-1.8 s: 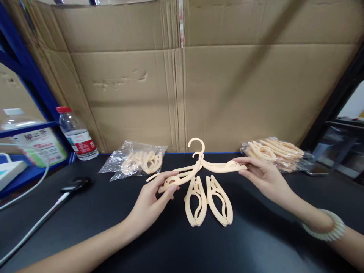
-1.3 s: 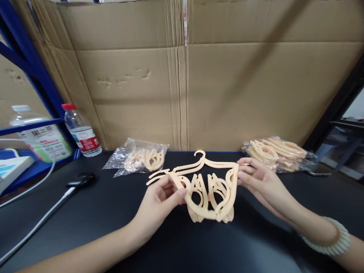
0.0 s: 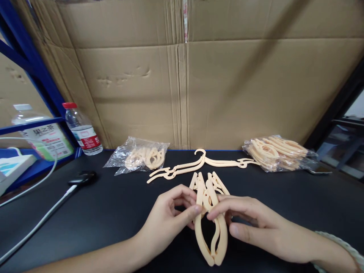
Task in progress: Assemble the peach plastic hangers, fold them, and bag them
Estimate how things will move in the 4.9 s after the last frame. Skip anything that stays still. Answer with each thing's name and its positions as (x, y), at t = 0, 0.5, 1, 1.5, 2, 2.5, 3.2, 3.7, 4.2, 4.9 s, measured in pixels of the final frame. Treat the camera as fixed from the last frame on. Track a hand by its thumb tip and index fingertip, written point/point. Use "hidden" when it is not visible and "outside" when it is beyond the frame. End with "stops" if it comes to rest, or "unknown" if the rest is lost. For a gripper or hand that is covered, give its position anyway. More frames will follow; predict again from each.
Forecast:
peach folding hanger: (195, 184) (195, 184) (199, 189) (191, 189) (189, 189) (188, 188) (186, 193) stops
peach folding hanger: (220, 186) (220, 186) (220, 186) (214, 195) (212, 193) (210, 191) stops
peach folding hanger: (210, 224) (212, 213) (241, 191) (233, 193) (233, 194) (231, 192) stops
left hand: (204, 205)/(199, 204) (199, 202)/(201, 201) (200, 234)/(215, 210) (203, 252)/(219, 212) (202, 249)/(217, 209) (201, 243)/(215, 210) (188, 197)/(196, 191) (182, 184)/(185, 185) stops
right hand: (228, 228)/(210, 219) (231, 225)/(207, 203) (234, 179)/(235, 188) (236, 194)/(227, 187) (243, 224)/(225, 186) (237, 215)/(222, 189) (238, 176)/(234, 173) (242, 167)/(234, 161) (241, 169)/(231, 164) (236, 169)/(235, 171)

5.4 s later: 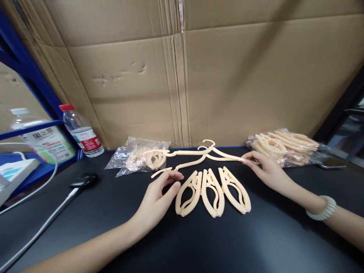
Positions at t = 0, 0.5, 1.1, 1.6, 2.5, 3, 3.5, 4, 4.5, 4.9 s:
peach folding hanger: (209, 150) (208, 151) (208, 153) (205, 155) (203, 156) (203, 156) (204, 157) (207, 179) (210, 211) (213, 216)
left hand: (179, 180)/(182, 178) (172, 177)/(170, 162) (175, 176)/(170, 161) (178, 181)/(178, 161) (179, 178)/(182, 171) (180, 179)/(182, 173) (180, 178)/(182, 173) (175, 175)/(172, 167) (191, 191)/(187, 179) (197, 198)/(189, 183)
right hand: (243, 159)/(241, 161) (248, 160)/(245, 161) (250, 161)/(248, 161) (248, 164)/(245, 162) (257, 163)/(245, 159) (251, 164)/(243, 160) (246, 165)/(241, 151) (246, 164)/(237, 159) (234, 195)/(229, 198) (234, 239)/(209, 210)

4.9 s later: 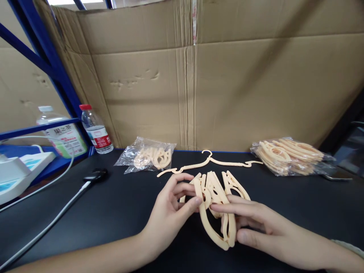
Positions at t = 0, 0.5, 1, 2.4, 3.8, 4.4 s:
peach folding hanger: (193, 193) (193, 193) (193, 193) (196, 187) (192, 185) (192, 185)
peach folding hanger: (236, 188) (236, 188) (236, 188) (236, 187) (230, 182) (230, 182)
peach folding hanger: (217, 212) (217, 210) (218, 215) (257, 188) (249, 186) (249, 186)
peach folding hanger: (209, 159) (209, 159) (209, 159) (209, 159) (209, 159) (215, 151)
left hand: (203, 196)/(196, 181) (204, 200)/(197, 192) (207, 207)/(206, 194) (218, 264)/(224, 212) (194, 194)/(200, 184) (190, 186)/(195, 181)
right hand: (236, 236)/(213, 209) (241, 239)/(217, 213) (241, 239)/(219, 224) (243, 246)/(224, 193) (248, 165)/(241, 161) (250, 164)/(247, 163)

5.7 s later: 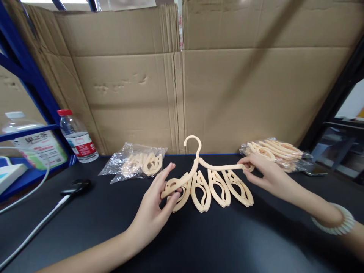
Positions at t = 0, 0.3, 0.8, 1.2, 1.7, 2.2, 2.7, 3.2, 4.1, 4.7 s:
peach folding hanger: (181, 194) (181, 194) (181, 194) (181, 194) (181, 194) (181, 194) (181, 194) (181, 194) (181, 187) (176, 188)
peach folding hanger: (197, 161) (195, 164) (201, 168) (202, 169) (209, 224) (208, 226) (208, 229) (208, 230) (261, 184) hidden
left hand: (178, 192)/(175, 165) (177, 188)/(181, 179) (179, 190)/(183, 181) (177, 184)/(173, 171) (198, 209)/(196, 202) (199, 212)/(201, 207) (201, 214)/(198, 207) (200, 211)/(194, 209) (194, 231)/(203, 201) (203, 234)/(204, 197)
right hand: (244, 170)/(239, 167) (244, 171)/(237, 168) (242, 176)/(232, 160) (238, 178)/(230, 171) (229, 212)/(226, 198) (227, 248)/(204, 217) (230, 259)/(205, 229) (228, 251)/(207, 235) (252, 177)/(253, 180) unknown

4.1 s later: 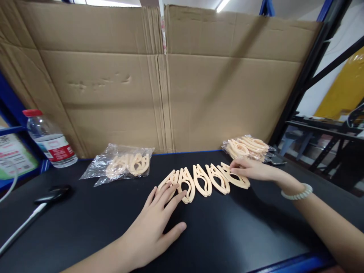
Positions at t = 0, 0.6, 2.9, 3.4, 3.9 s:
peach folding hanger: (167, 184) (164, 185) (160, 167) stops
peach folding hanger: (186, 185) (183, 184) (174, 168) stops
peach folding hanger: (202, 180) hidden (188, 163) stops
peach folding hanger: (218, 179) hidden (201, 163) stops
peach folding hanger: (235, 175) hidden (215, 162) stops
smartphone: (276, 160) (276, 160) (288, 159) (287, 157) (286, 155)
left hand: (180, 221)/(187, 195) (188, 223)/(189, 191) (165, 198)/(173, 185) stops

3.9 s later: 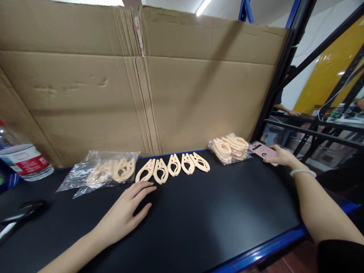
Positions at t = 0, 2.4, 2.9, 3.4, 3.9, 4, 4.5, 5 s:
peach folding hanger: (200, 162) (200, 162) (200, 162) (200, 162) (200, 162) (200, 162) (202, 164) (215, 190)
smartphone: (264, 152) (252, 157) stops
clear plastic bag: (93, 171) (132, 175) (169, 197) (171, 187) (172, 196) (173, 196) (175, 199) (175, 199)
left hand: (149, 204)/(157, 191) (125, 187)/(131, 188) (151, 240)/(160, 227) (156, 218)/(165, 203) (153, 216)/(165, 200) (151, 216)/(166, 200) (150, 219)/(165, 202) (151, 222)/(168, 202)
right hand: (264, 159)/(268, 148) (261, 133)/(257, 130) (194, 201)/(183, 206) (192, 200)/(180, 195) (195, 197)/(181, 192) (196, 192)/(183, 188) (209, 160)/(194, 160) (231, 189)/(218, 186)

